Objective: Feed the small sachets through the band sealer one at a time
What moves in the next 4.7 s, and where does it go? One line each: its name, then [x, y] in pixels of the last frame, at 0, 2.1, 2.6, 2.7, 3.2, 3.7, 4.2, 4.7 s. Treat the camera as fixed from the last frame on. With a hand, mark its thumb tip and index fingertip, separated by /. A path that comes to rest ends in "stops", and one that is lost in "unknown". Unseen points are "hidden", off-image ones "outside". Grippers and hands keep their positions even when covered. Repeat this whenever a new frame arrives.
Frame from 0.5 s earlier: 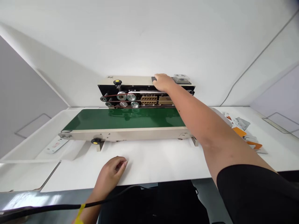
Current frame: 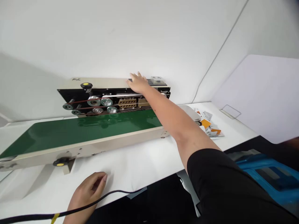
small white sachet: hidden hidden hidden hidden hidden hidden [183, 137] [156, 164]
left hand: [106, 177]/[106, 178] [96, 177]/[97, 178] [95, 177]/[97, 178] [95, 177]/[97, 178] [98, 177]/[98, 178] [98, 178]/[99, 177] [102, 180]/[102, 179] [120, 184]/[119, 173]

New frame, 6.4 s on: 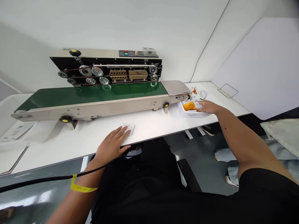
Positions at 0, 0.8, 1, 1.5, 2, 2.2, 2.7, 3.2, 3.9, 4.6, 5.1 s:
bunch of white and orange sachets: [199, 103] [198, 101] [198, 101] [205, 91] [207, 89] [215, 87] [227, 60] [130, 114] [129, 120] [130, 124] [128, 127]

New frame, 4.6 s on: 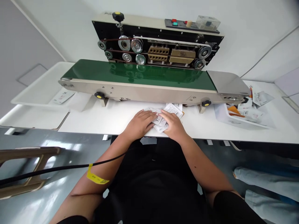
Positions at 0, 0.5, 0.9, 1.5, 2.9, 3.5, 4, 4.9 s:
bunch of white and orange sachets: [164, 116] [162, 120] [162, 120] [162, 120] [159, 115] [159, 121] [159, 121] [162, 116]
white printed sachet: hidden [152, 115] [152, 119] [220, 66] [174, 61] stops
white printed sachet: hidden hidden hidden hidden [144, 115] [155, 108] [207, 63] [173, 61]
left hand: [154, 124]/[158, 116] [147, 118]/[153, 115] [143, 122]/[149, 122] [111, 116]/[109, 110] [134, 117]/[138, 114] [141, 117]/[141, 108] [148, 122]/[149, 111] [139, 116]/[144, 117]
right hand: [160, 126]/[157, 114] [171, 129]/[160, 122] [168, 120]/[163, 112] [223, 74]/[223, 70] [155, 120]/[151, 115] [162, 109]/[160, 102] [207, 64]/[213, 63] [157, 116]/[157, 108]

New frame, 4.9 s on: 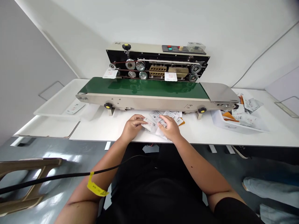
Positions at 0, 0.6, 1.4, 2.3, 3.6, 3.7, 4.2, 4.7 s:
bunch of white and orange sachets: [163, 121] [171, 124] stops
white printed sachet: [149, 124] [144, 123] [207, 76] [134, 72] stops
white printed sachet: hidden hidden hidden [157, 115] [201, 71] [103, 75] stops
left hand: [143, 123]/[147, 124] [135, 117]/[139, 115] [146, 130]/[148, 118] [155, 115]/[151, 114] [155, 118]/[152, 112] [153, 118]/[152, 112] [152, 120]/[152, 113] [151, 113]/[151, 112]
right hand: [159, 123]/[158, 116] [158, 127]/[155, 130] [211, 75]/[210, 74] [168, 112]/[164, 109] [203, 77]/[210, 73] [209, 77]/[213, 75] [156, 133]/[152, 129] [158, 128]/[156, 124]

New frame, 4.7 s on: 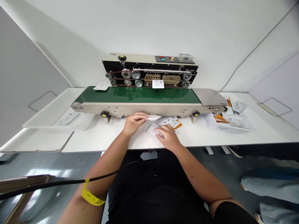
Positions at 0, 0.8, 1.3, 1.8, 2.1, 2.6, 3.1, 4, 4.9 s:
white printed sachet: [153, 117] [204, 85] [166, 85] [166, 85] [166, 85] [166, 85] [166, 85] [166, 85] hidden
white printed sachet: hidden [156, 130] [155, 129] [157, 120] [159, 124] [197, 89] [186, 83] [117, 80] [117, 80]
white printed sachet: hidden hidden hidden hidden hidden [162, 125] [160, 125] [153, 119] [203, 81]
left hand: [148, 120]/[148, 118] [155, 134]/[157, 122] [154, 133]/[155, 125] [154, 122]/[153, 120] [154, 124]/[155, 122] [159, 131]/[160, 122] [158, 131]/[158, 122] [153, 121]/[150, 120] [160, 141]/[166, 136]
right hand: [156, 134]/[154, 130] [207, 84]/[206, 84] [194, 83]/[195, 82] [166, 130]/[164, 126] [164, 129]/[162, 122] [197, 90]/[196, 91] [195, 79]/[195, 80] [161, 132]/[160, 133] [201, 84]/[200, 83]

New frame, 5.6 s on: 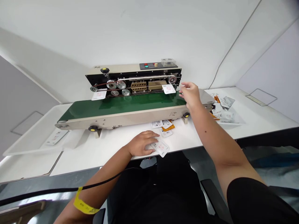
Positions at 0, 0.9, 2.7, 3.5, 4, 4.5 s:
white printed sachet: [161, 147] [152, 129] [173, 87] [152, 90] stops
white printed sachet: hidden hidden [148, 130] [145, 130] [151, 131] [189, 82]
left hand: [155, 152]/[159, 143] [148, 134]/[149, 130] [148, 136]/[145, 126] [144, 131]/[144, 128] [148, 137]/[149, 135] [147, 134]/[148, 131]
right hand: [180, 88]/[181, 85] [158, 136]/[157, 128] [175, 85]/[177, 85] [156, 139]/[152, 128] [153, 136]/[153, 135] [189, 84]/[187, 85]

